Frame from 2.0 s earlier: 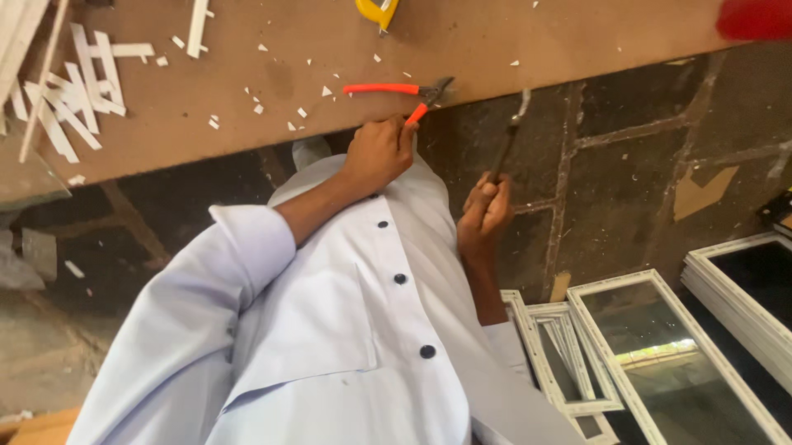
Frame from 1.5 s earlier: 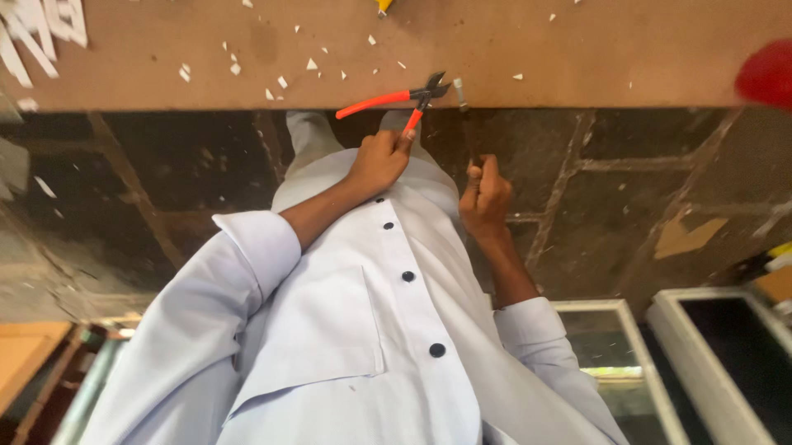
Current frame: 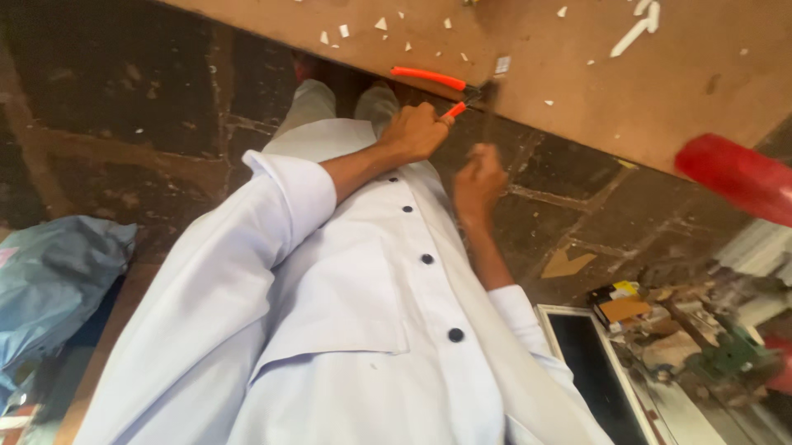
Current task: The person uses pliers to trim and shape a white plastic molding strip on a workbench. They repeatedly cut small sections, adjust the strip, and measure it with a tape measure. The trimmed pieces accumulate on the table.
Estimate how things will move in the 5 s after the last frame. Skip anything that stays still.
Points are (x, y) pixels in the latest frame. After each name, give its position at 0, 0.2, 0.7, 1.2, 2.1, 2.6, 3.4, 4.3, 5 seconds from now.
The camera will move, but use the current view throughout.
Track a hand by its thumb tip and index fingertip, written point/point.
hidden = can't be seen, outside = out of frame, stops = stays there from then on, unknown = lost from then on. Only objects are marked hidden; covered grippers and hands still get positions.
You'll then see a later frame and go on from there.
orange-handled cutting pliers: (455, 94) (456, 92) (455, 91) (459, 91) (460, 92) (435, 85) (535, 98) (459, 175) (379, 239)
dark-handled glass cutter with metal head: (491, 109) (580, 158) (556, 150) (599, 149) (534, 147) (576, 38) (582, 12) stops
left hand: (456, 117)/(434, 128) (456, 118)/(434, 130) (455, 114)/(434, 129) (459, 114)/(432, 124) (458, 113)/(429, 123) (420, 114)/(400, 132) (481, 143)/(443, 142) (407, 202)/(380, 131) (409, 295)/(414, 240)
right hand: (483, 141)/(473, 151) (525, 178)/(515, 170) (507, 177)/(496, 172) (534, 180)/(515, 176) (500, 165)/(487, 166) (558, 77)/(586, 78) (584, 174)/(601, 105) (533, 194)/(579, 165) (400, 217)/(482, 190)

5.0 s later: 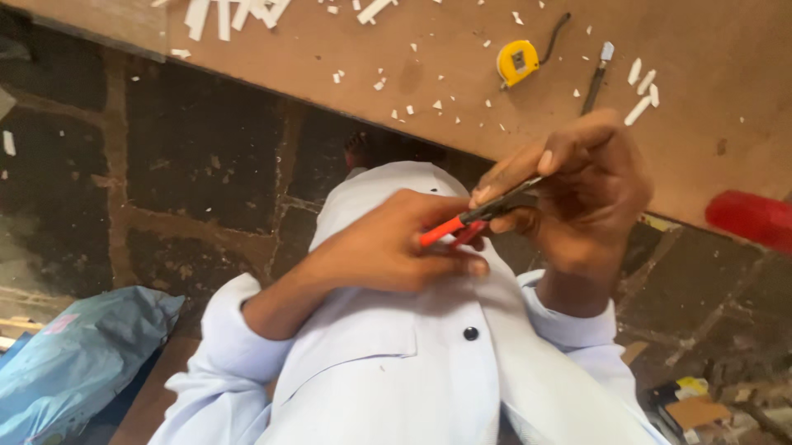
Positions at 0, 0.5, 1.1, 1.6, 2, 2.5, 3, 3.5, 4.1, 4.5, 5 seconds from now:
orange-handled cutting pliers: (460, 222) (458, 235) (460, 225) (457, 216) (482, 213) (550, 193) (599, 148) (493, 182) (517, 131) (504, 167) (528, 197)
left hand: (485, 273)/(482, 237) (478, 276)/(456, 258) (460, 262)/(447, 256) (461, 251)/(462, 241) (502, 237)/(476, 228) (524, 221)/(527, 204) (558, 197)/(555, 158) outside outside outside outside
right hand: (482, 196)/(547, 164) (488, 220)/(552, 172) (498, 196)/(562, 173) (502, 182)/(564, 169) (518, 196)/(584, 175) (541, 213)/(548, 179) (616, 152)/(600, 139) (505, 199)/(491, 191) (528, 137)/(489, 162) (471, 195)/(456, 174) (490, 213)/(487, 179)

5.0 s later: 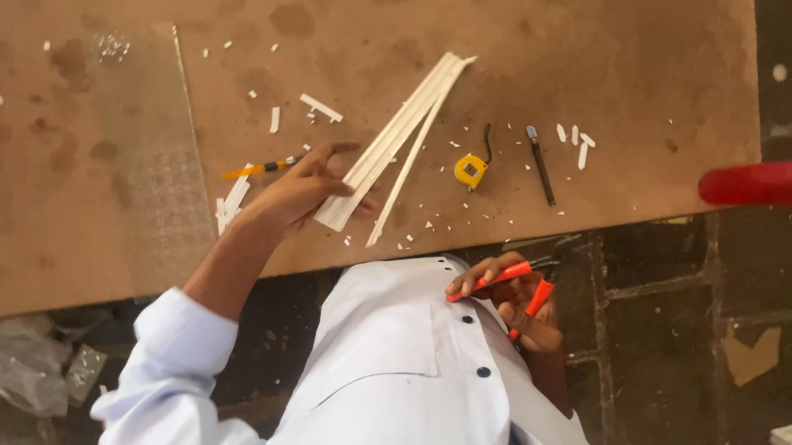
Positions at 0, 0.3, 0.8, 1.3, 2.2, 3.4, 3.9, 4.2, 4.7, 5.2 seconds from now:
orange-handled cutting pliers: (522, 282) (513, 244) (488, 233) (460, 225) (413, 217) (395, 226) (398, 235) (403, 244) (403, 245) (411, 247)
white plastic molding strip: (387, 141) (389, 141) (417, 131) (409, 122) (341, 154) (324, 242) (322, 240) (300, 251) (309, 238) (318, 234)
white plastic molding strip: (417, 148) (421, 149) (475, 128) (481, 126) (431, 131) (418, 191) (486, 159) (337, 212) (352, 189) (367, 198)
left hand: (349, 190)/(358, 147) (340, 190)/(366, 185) (414, 138)/(420, 127) (443, 114)/(426, 116) (348, 155)/(342, 139) (337, 254)/(304, 251) (329, 264)/(309, 250) (274, 279)/(262, 265) (316, 234)/(282, 251) (319, 251)/(302, 247)
right hand: (501, 307)/(486, 280) (489, 248)/(478, 251) (465, 240)/(461, 244) (441, 228)/(445, 230) (406, 224)/(416, 217) (396, 241)/(400, 243) (395, 260)/(395, 261) (406, 257)/(408, 253) (405, 254)/(407, 249) (407, 252)/(407, 246)

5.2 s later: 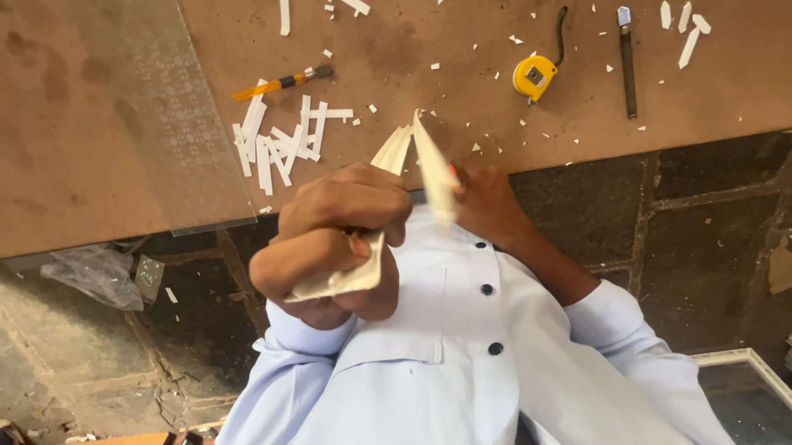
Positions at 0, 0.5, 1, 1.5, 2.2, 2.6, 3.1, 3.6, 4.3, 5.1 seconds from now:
orange-handled cutting pliers: (455, 177) (438, 153) (436, 166) (460, 170) (452, 171) (447, 171) (439, 148) (436, 153) (431, 144) (433, 138)
white plastic molding strip: (369, 229) (392, 237) (373, 251) (333, 246) (337, 230) (356, 223) (374, 225) (358, 227) (322, 220) (320, 212)
white plastic molding strip: (433, 171) (482, 109) (379, 174) (401, 198) (404, 176) (432, 156) (499, 135) (445, 163) (563, 58) (529, 111)
left hand: (374, 260)/(347, 242) (430, 246)/(378, 252) (379, 314)/(362, 252) (325, 300)/(327, 257) (358, 269)/(334, 247) (393, 260)/(356, 246) (410, 266)/(378, 255) (379, 265)/(351, 254) (324, 279)/(325, 242) (326, 261)/(325, 233)
right hand: (450, 182)/(451, 175) (431, 165)/(437, 154) (425, 179)/(434, 181) (455, 186)/(463, 175) (468, 192)/(469, 183) (458, 181)/(439, 154) (438, 171)/(438, 152) (426, 166)/(433, 154) (424, 159)/(437, 164) (430, 157)/(438, 154)

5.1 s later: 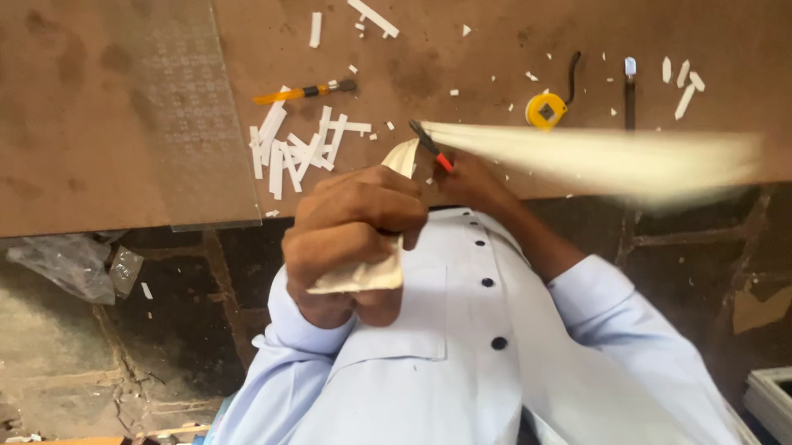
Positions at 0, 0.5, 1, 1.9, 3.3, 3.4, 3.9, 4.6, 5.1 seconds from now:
orange-handled cutting pliers: (442, 158) (445, 160) (446, 165) (450, 186) (453, 186) (453, 178) (446, 179) (446, 160) (450, 165)
white plastic molding strip: (381, 229) (414, 248) (415, 258) (409, 267) (408, 255) (392, 249) (394, 254) (413, 276) (420, 276)
white plastic molding strip: (594, 158) (543, 141) (528, 200) (540, 270) (445, 169) (417, 191) (481, 218) (553, 174) (611, 248)
left hand: (396, 278)/(375, 248) (451, 264)/(420, 257) (435, 317)/(423, 272) (441, 304)/(423, 274) (448, 286)/(416, 278) (428, 281)/(399, 272) (421, 310)/(393, 276) (431, 293)/(425, 251) (448, 299)/(436, 249)
right hand: (438, 176)/(445, 174) (437, 176)/(445, 171) (433, 183)/(442, 179) (427, 194)/(433, 191) (450, 192)/(460, 184) (452, 191)/(462, 184) (456, 193)/(465, 182) (439, 179)/(442, 180) (429, 187)/(433, 187)

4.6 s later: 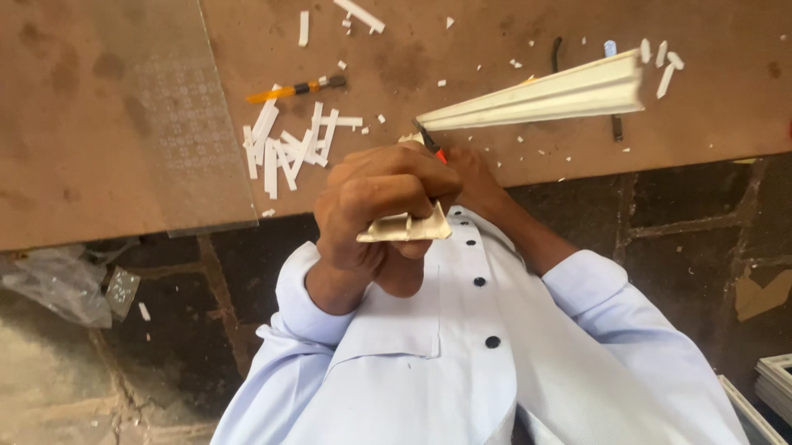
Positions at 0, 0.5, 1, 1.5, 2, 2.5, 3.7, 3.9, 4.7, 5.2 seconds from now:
orange-handled cutting pliers: (438, 152) (443, 156) (439, 157) (441, 151) (426, 135) (438, 147) (430, 164) (428, 166) (462, 84) (468, 149)
white plastic molding strip: (410, 220) (416, 218) (380, 213) (415, 211) (433, 213) (391, 229) (419, 260) (395, 255) (270, 189) (256, 164)
white plastic molding strip: (538, 101) (605, 172) (550, 181) (551, 181) (587, 121) (576, 146) (593, 207) (585, 208) (401, 27) (363, 17)
left hand: (428, 233)/(420, 197) (445, 235)/(430, 193) (392, 237)/(398, 186) (440, 237)/(431, 187) (446, 234)/(440, 177) (406, 240)/(400, 197) (441, 292)/(432, 236) (429, 269)/(412, 223) (277, 198)/(297, 169) (224, 191)/(250, 161)
right hand: (432, 170)/(435, 172) (423, 179)/(427, 179) (423, 177)/(423, 167) (423, 173)/(428, 174) (424, 172)/(408, 168) (418, 157)/(411, 158) (406, 183)/(399, 181) (388, 191)/(383, 189) (473, 100)/(475, 91) (453, 163)/(457, 162)

